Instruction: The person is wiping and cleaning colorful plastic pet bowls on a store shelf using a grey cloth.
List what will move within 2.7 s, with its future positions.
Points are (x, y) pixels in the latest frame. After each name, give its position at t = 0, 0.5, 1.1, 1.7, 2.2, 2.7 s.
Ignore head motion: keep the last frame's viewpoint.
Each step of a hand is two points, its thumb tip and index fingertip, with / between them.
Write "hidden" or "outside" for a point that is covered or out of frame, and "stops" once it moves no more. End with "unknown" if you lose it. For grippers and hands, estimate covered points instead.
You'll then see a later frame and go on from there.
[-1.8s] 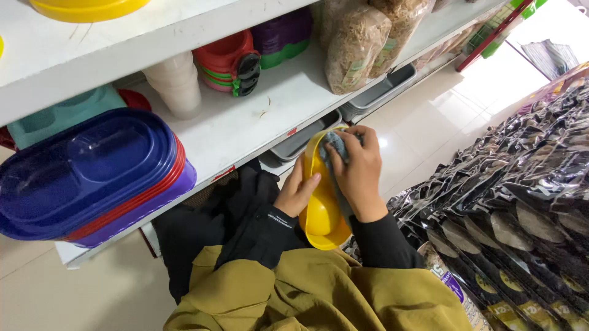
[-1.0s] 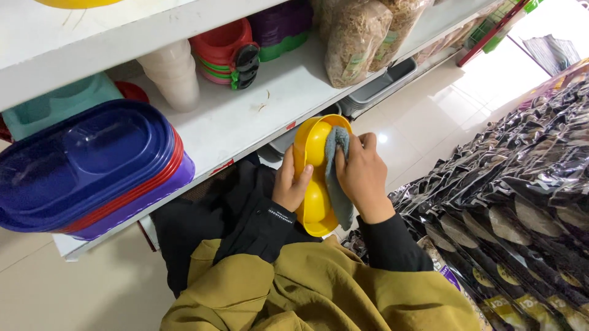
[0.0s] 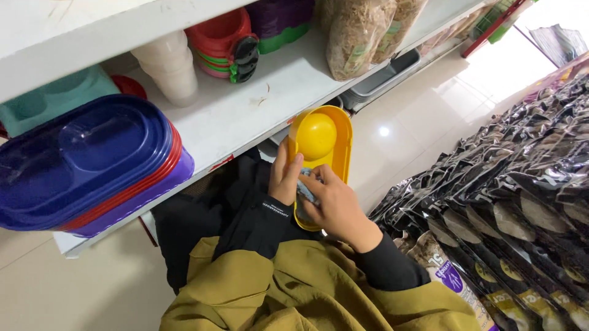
yellow double pet bowl: (322, 164) (320, 165) (307, 157) (338, 168) (302, 160) (298, 154)
grey cloth: (307, 186) (327, 171) (321, 235) (324, 205) (359, 243) (342, 240)
left hand: (298, 155)/(296, 132) (310, 160)/(295, 138) (284, 161)/(275, 132) (304, 175)/(308, 144) (266, 155)/(268, 134) (243, 158)/(262, 136)
right hand: (305, 203)/(298, 180) (328, 174)/(330, 155) (316, 225)/(321, 226) (320, 189)/(310, 165) (357, 231)/(357, 232) (346, 214)/(347, 184)

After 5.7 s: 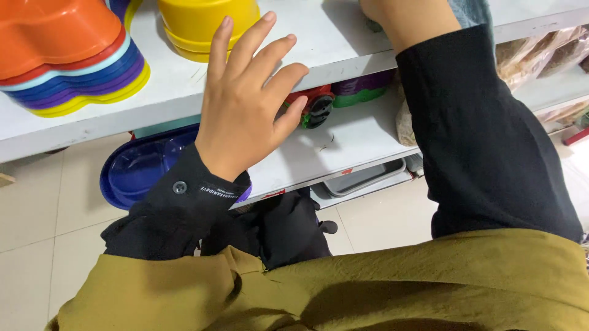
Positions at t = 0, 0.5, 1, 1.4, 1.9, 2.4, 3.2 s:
grey cloth: hidden hidden (459, 60) (531, 309) (411, 285) hidden hidden
stack of purple, blue and yellow cat-shaped bowls: hidden hidden (392, 24) (459, 213) (377, 218) (353, 254) (337, 208)
purple cat-shaped bowl: hidden hidden hidden (531, 148) (389, 168) (360, 199) (335, 172)
left hand: (302, 90)/(301, 74) (297, 98)/(297, 87) (296, 124)/(297, 91) (365, 254)/(356, 137) (333, 218)/(331, 168) (305, 260)/(304, 248) (295, 177)/(294, 162)

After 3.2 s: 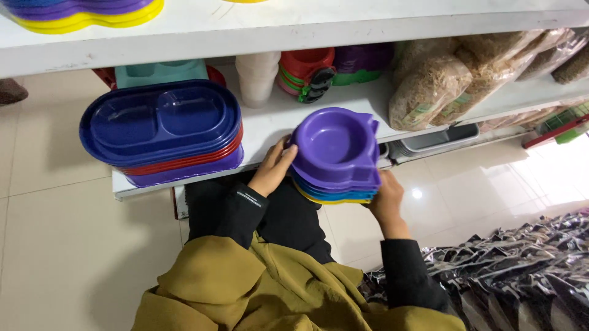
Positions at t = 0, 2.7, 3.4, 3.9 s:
stack of purple, blue and yellow cat-shaped bowls: (335, 182) (296, 154) stops
purple cat-shaped bowl: (336, 144) (295, 122) stops
left hand: (298, 145)/(295, 132) (290, 141)/(273, 120) (289, 134)/(272, 117) (283, 135)/(267, 118)
right hand: (358, 182)/(368, 180) (528, 116)/(519, 105) (514, 4)/outside unknown

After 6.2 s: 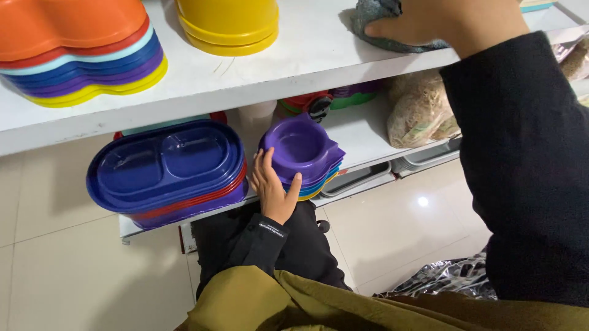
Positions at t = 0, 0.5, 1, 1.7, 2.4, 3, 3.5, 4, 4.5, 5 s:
grey cloth: (446, 86) (405, 174) (321, 192) (330, 189) (392, 268) (425, 244) (367, 222) (445, 263) (408, 223) (376, 240)
purple cat-shaped bowl: (299, 146) (299, 146) (299, 146) (315, 142) (355, 207) (366, 207) (364, 206) (362, 212) (354, 213) (365, 209)
left hand: (298, 175)/(271, 150) (286, 180)/(256, 154) (296, 184)/(261, 155) (305, 185)/(271, 156) (308, 177)/(343, 185) (333, 194)/(341, 192) (331, 193)/(339, 193) (329, 190)/(338, 191) (336, 199)/(342, 203) (342, 202)/(342, 213)

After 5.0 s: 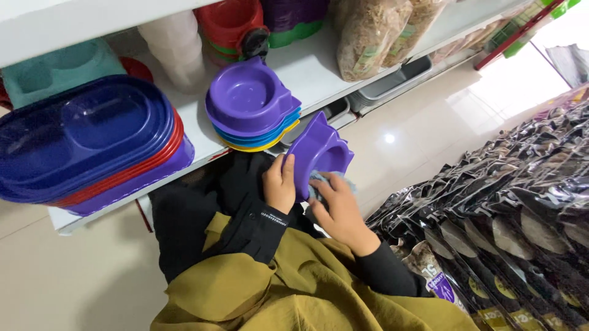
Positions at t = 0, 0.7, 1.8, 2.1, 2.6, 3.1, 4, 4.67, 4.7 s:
grey cloth: (328, 184) (311, 215) (423, 181) (390, 176) (380, 180) (344, 156) (328, 149) (351, 175) (351, 178)
purple cat-shaped bowl: (319, 158) (321, 159) (323, 164) (324, 175) (330, 176) (320, 170) (314, 171) (320, 176) (320, 176)
left hand: (289, 153)/(292, 166) (294, 158)/(294, 170) (294, 161)/(299, 157) (306, 159)/(311, 169) (300, 165)/(299, 183) (305, 167)/(303, 179) (302, 167)/(300, 176) (302, 171)/(295, 183) (301, 171)/(295, 183)
right hand: (310, 202)/(306, 181) (309, 203)/(309, 181) (449, 189)/(449, 150) (425, 148)/(447, 125) (360, 182)/(370, 151) (330, 163)/(336, 145) (321, 166)/(321, 154) (341, 152)/(337, 144) (344, 152)/(340, 144)

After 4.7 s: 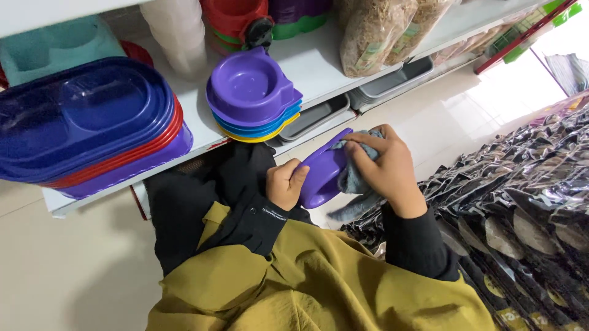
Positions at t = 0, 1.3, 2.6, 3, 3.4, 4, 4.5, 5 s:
grey cloth: (355, 175) (368, 195) (349, 199) (330, 205) (393, 183) (368, 177) (310, 198) (382, 161)
purple cat-shaped bowl: (324, 171) (324, 173) (316, 147) (325, 135) (351, 148) (320, 147) (312, 130) (325, 142)
left hand: (306, 166)/(298, 177) (283, 153)/(283, 176) (264, 135)/(278, 133) (269, 141)/(282, 137) (267, 143)/(293, 134) (303, 155)/(284, 134) (296, 143)/(281, 128) (304, 144)/(294, 132)
right hand: (350, 148)/(346, 140) (372, 171)/(366, 164) (358, 178)/(352, 161) (341, 173)/(341, 160) (377, 170)/(395, 142) (353, 171)/(363, 142) (309, 193)/(315, 171) (384, 155)/(397, 130)

